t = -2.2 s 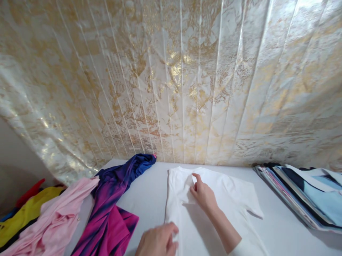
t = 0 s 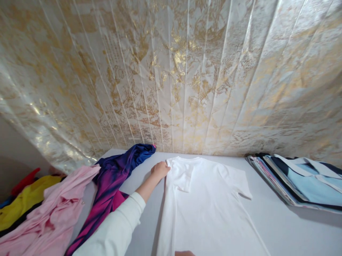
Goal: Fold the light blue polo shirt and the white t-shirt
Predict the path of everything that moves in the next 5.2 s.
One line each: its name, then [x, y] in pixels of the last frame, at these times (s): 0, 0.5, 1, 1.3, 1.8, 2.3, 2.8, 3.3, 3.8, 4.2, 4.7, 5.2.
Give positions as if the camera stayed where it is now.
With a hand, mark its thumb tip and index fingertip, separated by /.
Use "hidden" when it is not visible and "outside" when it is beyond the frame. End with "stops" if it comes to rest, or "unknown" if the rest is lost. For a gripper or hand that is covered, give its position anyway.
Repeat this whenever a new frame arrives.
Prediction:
white t-shirt: [203, 209] [201, 210] [200, 211] [200, 211] [200, 211] [200, 211] [195, 192] [194, 192] [196, 191] [198, 190] [199, 188] [200, 187]
left hand: [170, 170]/[167, 168] [169, 168]/[166, 166] [172, 255]/[182, 227] outside/[172, 252] outside/[176, 230] [177, 204]/[174, 186] [165, 159]/[168, 156] [167, 157]/[170, 158] [169, 156]/[173, 155] [177, 182]/[182, 180] [180, 187]/[183, 189] [178, 171]/[177, 162]

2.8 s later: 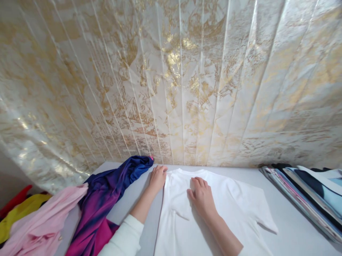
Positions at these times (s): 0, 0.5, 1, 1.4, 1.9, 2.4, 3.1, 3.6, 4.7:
white t-shirt: [200, 219] [200, 221] [201, 221] [204, 222] [205, 221] [207, 221] [207, 221] [205, 221] [197, 222]
left hand: [164, 173]/[167, 170] [166, 171]/[169, 172] [168, 170]/[172, 169] [178, 206]/[183, 203] [181, 214]/[185, 217] [179, 189]/[178, 177] [201, 203]/[200, 187] [203, 205]/[200, 188] [205, 199]/[203, 200]
right hand: [192, 189]/[190, 179] [193, 182]/[193, 184] [195, 183]/[195, 175] [196, 185]/[195, 177] [199, 186]/[194, 178] [184, 192]/[183, 179] [229, 177]/[230, 169] [254, 189]/[259, 195] [217, 177]/[209, 175]

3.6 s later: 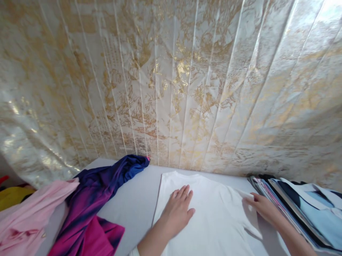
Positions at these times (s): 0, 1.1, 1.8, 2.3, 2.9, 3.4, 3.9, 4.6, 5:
white t-shirt: [198, 224] [191, 224] [190, 225] [194, 230] [194, 237] [195, 237] [192, 235] [188, 240] [191, 245]
left hand: [195, 209]/[194, 192] [198, 203]/[196, 204] [186, 200]/[191, 185] [230, 255]/[228, 253] [230, 246]/[228, 249] outside unknown
right hand: [243, 197]/[247, 203] [210, 183]/[203, 180] [211, 190]/[203, 183] [215, 206]/[207, 199] [215, 203]/[208, 199] [216, 205]/[206, 199] [214, 210]/[206, 198] [199, 206]/[197, 191] outside/[215, 231]

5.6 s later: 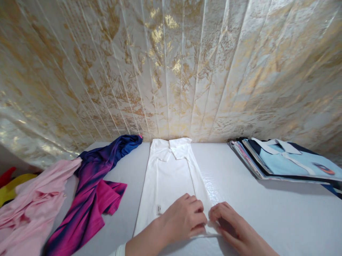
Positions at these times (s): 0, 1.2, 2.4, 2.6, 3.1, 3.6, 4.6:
left hand: [207, 233]/[202, 224] [223, 239]/[216, 232] [221, 239]/[216, 234] [220, 237]/[215, 235] [220, 232]/[207, 233] [219, 242]/[217, 238] [210, 234]/[210, 233]
right hand: [220, 227]/[214, 228] [222, 222]/[221, 227] [205, 175]/[204, 177] [202, 163]/[201, 164] [193, 152]/[193, 154] [192, 151]/[192, 152] [223, 239]/[222, 238]

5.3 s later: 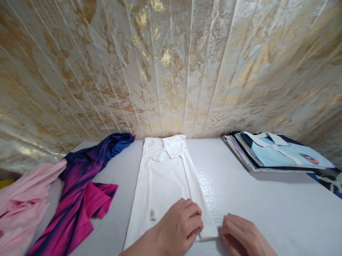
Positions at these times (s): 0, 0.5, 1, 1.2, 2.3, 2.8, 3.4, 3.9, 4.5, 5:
left hand: [199, 229]/[201, 232] [199, 228]/[200, 231] [137, 229]/[142, 233] [136, 246]/[141, 251] [174, 159]/[178, 158] [173, 152]/[176, 153] [187, 175]/[188, 168] [193, 202]/[195, 182] [194, 200]/[199, 189] [191, 191]/[191, 176]
right hand: [225, 232]/[225, 244] [220, 223]/[215, 233] [196, 223]/[189, 229] [192, 223]/[188, 233] unknown

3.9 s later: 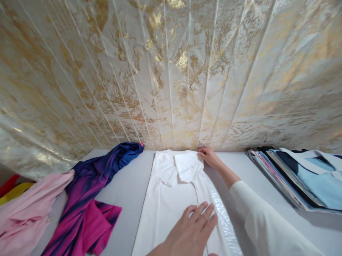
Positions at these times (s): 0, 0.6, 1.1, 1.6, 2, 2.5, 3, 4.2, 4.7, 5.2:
white t-shirt: [179, 205] [179, 206] [181, 216] [181, 231] [181, 231] [181, 231] [181, 231] [177, 201] [176, 194] [178, 194]
left hand: [216, 252]/[217, 217] [216, 247]/[223, 229] [212, 233]/[210, 207] outside outside outside outside/[158, 237] [167, 169]/[171, 162] [174, 162]/[175, 159] [194, 177]/[193, 165]
right hand: [199, 152]/[197, 153] [196, 153]/[195, 154] [206, 180]/[201, 170] [204, 226]/[198, 204] [198, 210]/[200, 189] [199, 196]/[201, 180] outside [188, 180]/[178, 169] [185, 173]/[180, 165] [191, 165]/[190, 155]

